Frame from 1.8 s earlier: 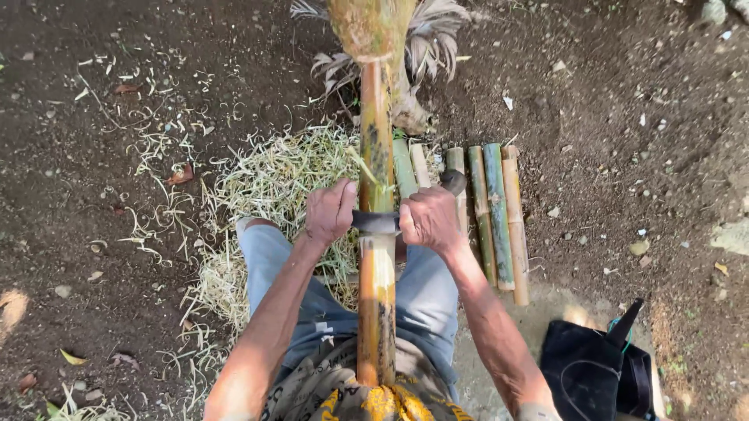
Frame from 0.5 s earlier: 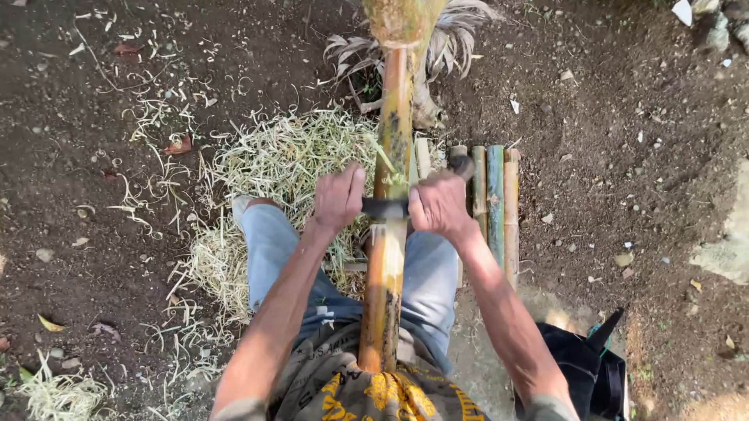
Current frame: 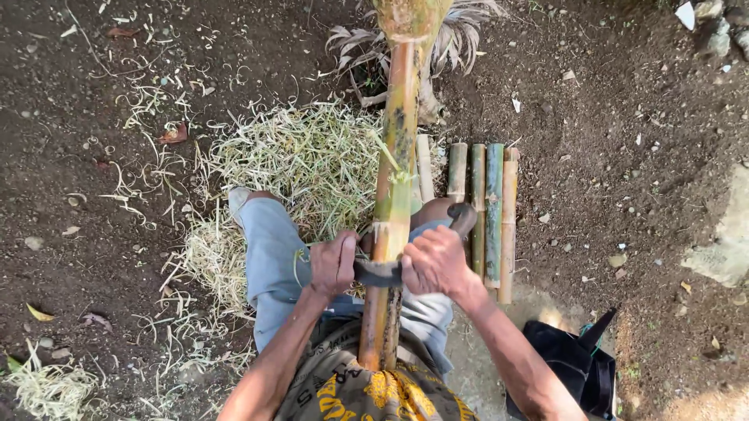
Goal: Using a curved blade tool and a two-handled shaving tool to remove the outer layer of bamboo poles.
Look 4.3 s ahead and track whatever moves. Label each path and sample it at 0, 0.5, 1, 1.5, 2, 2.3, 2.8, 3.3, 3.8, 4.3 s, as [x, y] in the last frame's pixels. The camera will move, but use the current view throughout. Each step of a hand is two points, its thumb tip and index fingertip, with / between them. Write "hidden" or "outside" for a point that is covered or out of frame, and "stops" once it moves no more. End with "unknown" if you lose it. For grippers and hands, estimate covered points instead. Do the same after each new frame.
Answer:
curved blade knife with dark handle: [396, 272] [401, 239] [399, 209] [391, 265] [395, 230] [396, 227] [394, 237] [403, 184] [462, 178] [430, 192]
left hand: [349, 236]/[357, 237] [359, 201]/[360, 204] [358, 172]/[360, 177] [348, 229]/[355, 230] [354, 196]/[356, 199] [354, 186]/[357, 198] [349, 207]/[356, 210] [364, 147]/[365, 153] [406, 195]/[404, 160] [387, 134]/[387, 141]
right hand: [407, 256]/[417, 258] [411, 224]/[421, 229] [411, 195]/[422, 204] [405, 253]/[415, 253] [408, 222]/[418, 225] [409, 211]/[421, 219] [404, 224]/[417, 228] [413, 175]/[425, 182] [463, 192]/[453, 205] [443, 198]/[436, 204]

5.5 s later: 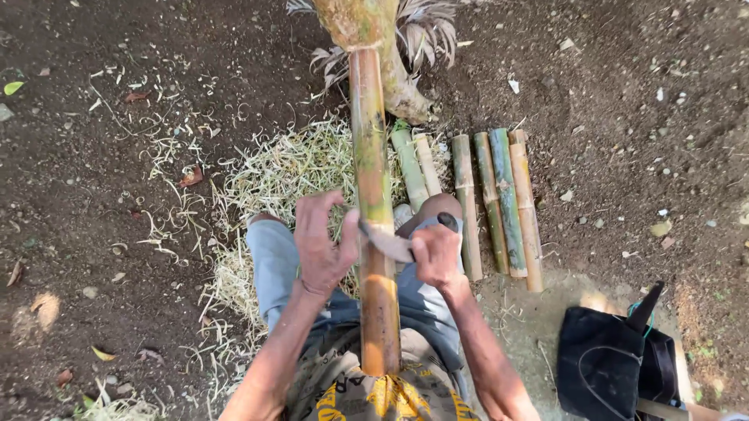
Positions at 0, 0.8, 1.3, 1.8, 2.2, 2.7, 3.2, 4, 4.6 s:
curved blade knife with dark handle: [403, 249] [393, 254] [392, 249] [393, 238] [388, 186] [388, 188] [391, 190] [387, 241] [387, 237]
left hand: [354, 213]/[338, 193] [360, 218]/[358, 214] [359, 211]/[358, 209] [361, 196]/[359, 197] [355, 145]/[348, 153] [359, 144]/[350, 153] [363, 147]/[357, 149] [347, 206]/[348, 206] [347, 203]/[347, 205]
right hand: [417, 240]/[422, 244] [400, 244]/[410, 245] [399, 237]/[410, 244] [401, 225]/[411, 233] [399, 176]/[405, 185] [400, 177]/[399, 186] [401, 183]/[398, 185] [395, 233]/[403, 236] [396, 228]/[406, 234]

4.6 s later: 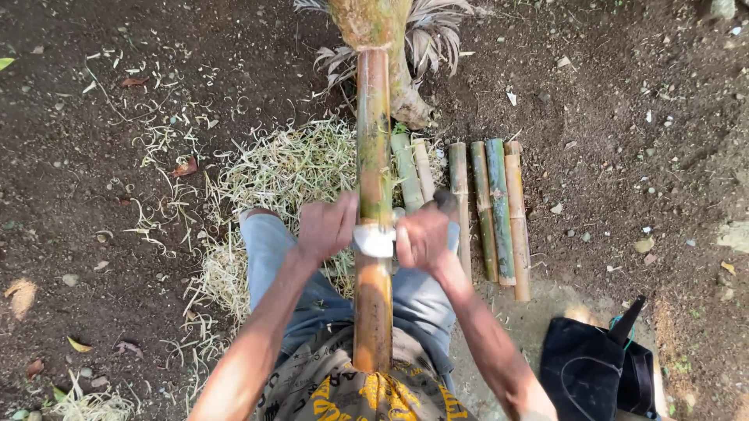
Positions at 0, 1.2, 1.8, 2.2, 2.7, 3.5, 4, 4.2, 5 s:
curved blade knife with dark handle: [390, 241] [386, 282] [386, 261] [390, 230] [393, 221] [394, 200] [395, 262] [392, 288] [388, 295]
left hand: [353, 204]/[351, 206] [348, 244]/[351, 241] [348, 221]/[350, 221] [352, 189]/[351, 197] [357, 179]/[352, 189] [364, 160]/[357, 165] [359, 221]/[363, 214] [355, 250]/[360, 242] [348, 255]/[352, 251]
right hand: [399, 232]/[408, 239] [388, 276]/[408, 271] [394, 252]/[405, 252] [399, 216]/[409, 221] [404, 209]/[410, 215] [406, 192]/[411, 199] [402, 258]/[408, 252] [401, 288]/[413, 279] [396, 276]/[405, 278]

